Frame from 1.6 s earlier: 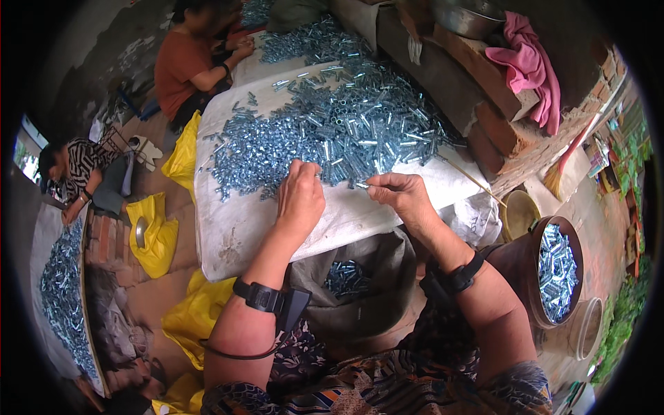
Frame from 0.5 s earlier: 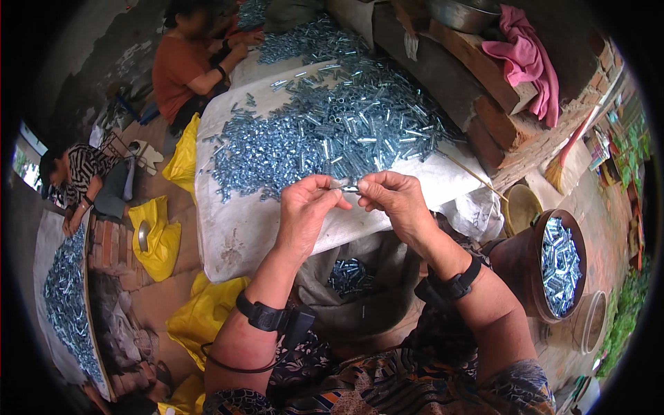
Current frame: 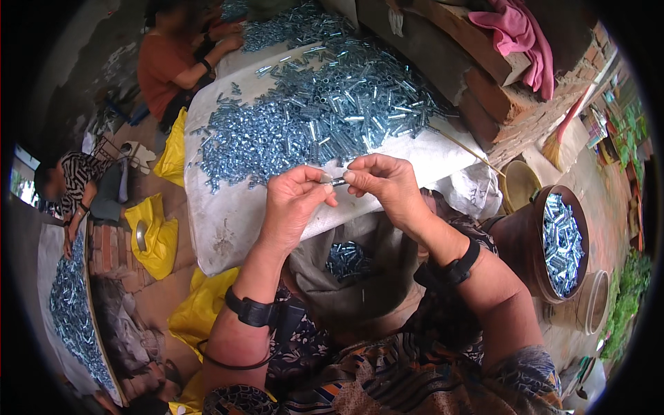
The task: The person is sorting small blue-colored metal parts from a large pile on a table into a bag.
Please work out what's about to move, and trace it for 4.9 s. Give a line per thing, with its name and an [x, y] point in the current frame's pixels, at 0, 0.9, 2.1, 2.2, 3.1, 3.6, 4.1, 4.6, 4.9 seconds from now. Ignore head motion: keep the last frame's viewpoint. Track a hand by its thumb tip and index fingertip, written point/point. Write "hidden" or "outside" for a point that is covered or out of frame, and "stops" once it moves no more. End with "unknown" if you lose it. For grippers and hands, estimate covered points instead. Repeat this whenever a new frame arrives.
blue metal sleeve: hidden hidden [350, 168] [350, 169] [337, 163] [345, 162] [336, 171] [338, 174] [339, 183]
left hand: [334, 186]/[335, 177] [338, 224]/[339, 222] [313, 175]/[320, 172] [313, 176]/[320, 173] [322, 176]/[323, 170] [326, 176]/[328, 171] [324, 174]/[327, 170] [326, 177]/[330, 173] [329, 185]/[332, 176]
right hand: [354, 175]/[353, 171] [367, 222]/[363, 216] [364, 168]/[363, 163] [363, 169]/[363, 164] [348, 174]/[346, 165] [344, 175]/[339, 157] [351, 167]/[353, 162] [354, 171]/[355, 165] [356, 178]/[356, 172]

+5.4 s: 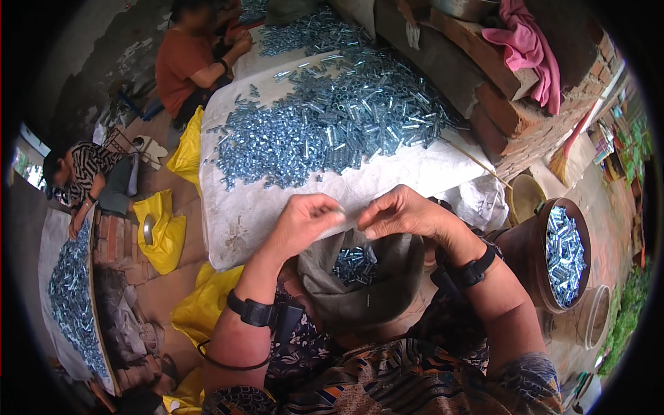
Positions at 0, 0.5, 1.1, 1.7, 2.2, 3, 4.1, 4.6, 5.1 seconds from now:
blue metal sleeve: hidden hidden hidden hidden [365, 162] [342, 175] hidden hidden hidden
left hand: [342, 220]/[344, 215] [317, 180]/[311, 171] [317, 183]/[315, 177] [333, 181]/[332, 175] [327, 178]/[328, 174] [332, 173]/[335, 173] [337, 214]/[339, 212] [306, 173]/[302, 165] [308, 174]/[313, 170]
right hand: [369, 231]/[362, 224] [362, 406]/[340, 394] [379, 312]/[357, 295] [380, 165]/[373, 158] [371, 169]/[370, 162] [354, 177]/[354, 173] [369, 224]/[362, 218] [353, 168]/[342, 155] [365, 168]/[355, 160]

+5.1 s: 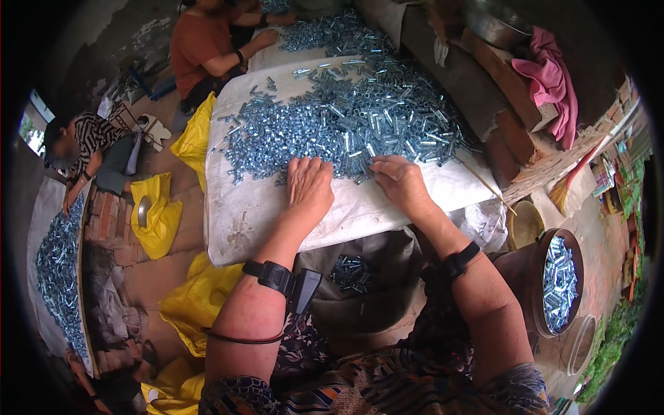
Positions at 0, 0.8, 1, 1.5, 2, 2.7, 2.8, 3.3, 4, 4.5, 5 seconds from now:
blue metal sleeve: hidden [388, 178] [387, 181] [371, 187] [369, 185] [370, 191] [371, 194] [379, 222] hidden hidden hidden
blue metal sleeve: hidden hidden hidden hidden hidden hidden hidden hidden hidden [380, 173] [378, 188]
left hand: [322, 176]/[327, 173] [339, 177]/[339, 174] [340, 176]/[338, 173] [358, 186]/[361, 182] [354, 187]/[356, 182] [360, 190]/[363, 186] [360, 196]/[364, 190] [374, 226]/[378, 216] [330, 177]/[328, 169] [329, 183]/[331, 181] [353, 191]/[354, 184]
right hand: [380, 178]/[372, 168] [395, 187]/[392, 180] [398, 185]/[396, 179] [380, 195]/[381, 182] [382, 183]/[379, 172] [384, 188]/[381, 184] [384, 192]/[381, 188] [392, 218]/[388, 214] [384, 186]/[388, 170] [387, 179]/[386, 165] [386, 202]/[378, 178]

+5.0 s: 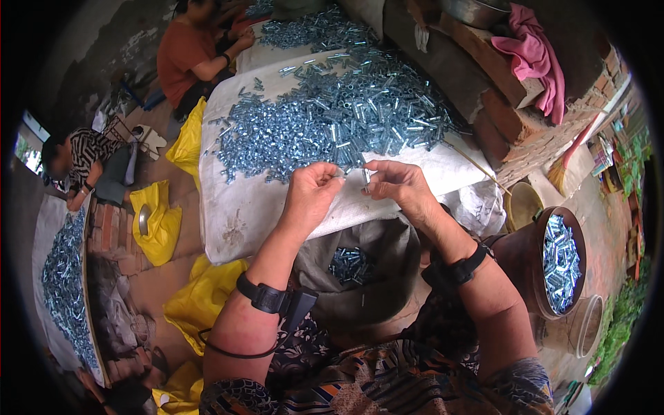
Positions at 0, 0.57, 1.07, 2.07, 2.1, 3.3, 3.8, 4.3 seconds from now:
blue metal sleeve: [366, 176] [351, 185] [354, 182] [359, 187] [360, 187] [365, 188] [354, 198] [363, 225]
left hand: [342, 181]/[343, 174] [340, 181]/[341, 175] [343, 184]/[345, 177] [347, 193]/[344, 190] [349, 193]/[346, 190] [346, 193]/[348, 189] [341, 206]/[345, 192] [352, 225]/[358, 215]
right hand: [375, 189]/[366, 166] [360, 196]/[349, 177] [368, 181]/[365, 178] [375, 178]/[371, 176] [376, 178]/[373, 176] [375, 189]/[375, 184] [367, 197]/[367, 192] [376, 215]/[375, 212]

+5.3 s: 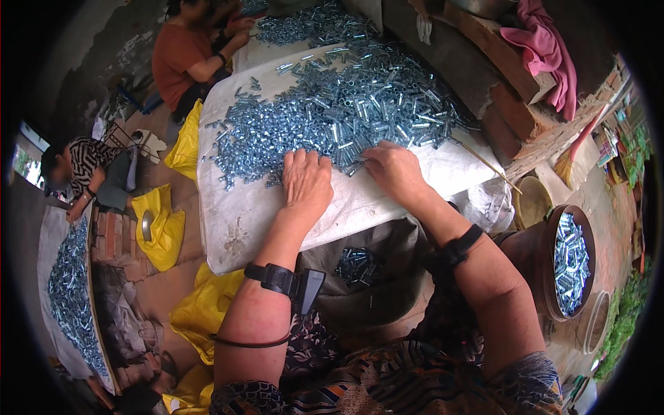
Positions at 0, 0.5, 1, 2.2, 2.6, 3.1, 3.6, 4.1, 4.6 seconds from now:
blue metal sleeve: hidden [364, 177] [361, 177] [359, 177] [360, 182] [362, 197] [371, 230] [377, 235] hidden
left hand: [322, 170]/[323, 170] [323, 171]/[323, 170] [328, 171]/[327, 167] [347, 182]/[350, 175] [347, 189]/[352, 183] [351, 204]/[356, 192] [365, 237]/[369, 231] [363, 237]/[368, 233] [318, 158]/[322, 148]
right hand: [372, 164]/[369, 155] [378, 181]/[372, 173] [375, 182]/[371, 173] [375, 174]/[373, 168] [376, 179]/[374, 173] [378, 190]/[374, 186] [382, 223]/[374, 220] [388, 225]/[381, 224] [360, 181]/[347, 164]

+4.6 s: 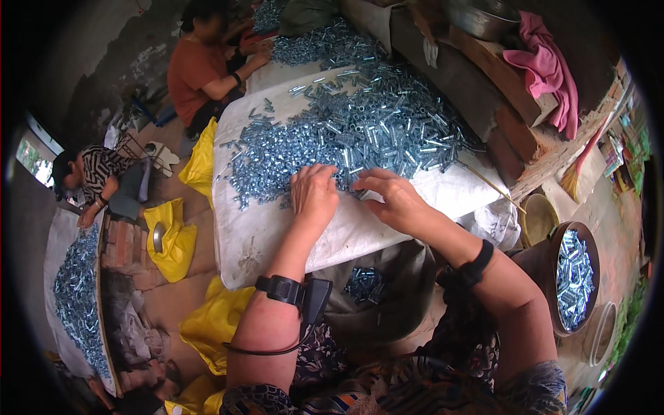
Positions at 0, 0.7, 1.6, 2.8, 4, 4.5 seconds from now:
blue metal sleeve: hidden [382, 183] [384, 192] [371, 198] hidden hidden
left hand: [331, 182]/[335, 171] [345, 188]/[345, 181] [368, 194]/[368, 190] [360, 198]/[363, 196] [386, 232]/[387, 225] [478, 323]/[490, 303]
right hand: [371, 205]/[358, 188] [383, 187]/[380, 179] [396, 184]/[393, 182] [385, 196]/[383, 191] [404, 178]/[397, 178] [422, 144]/[417, 146]

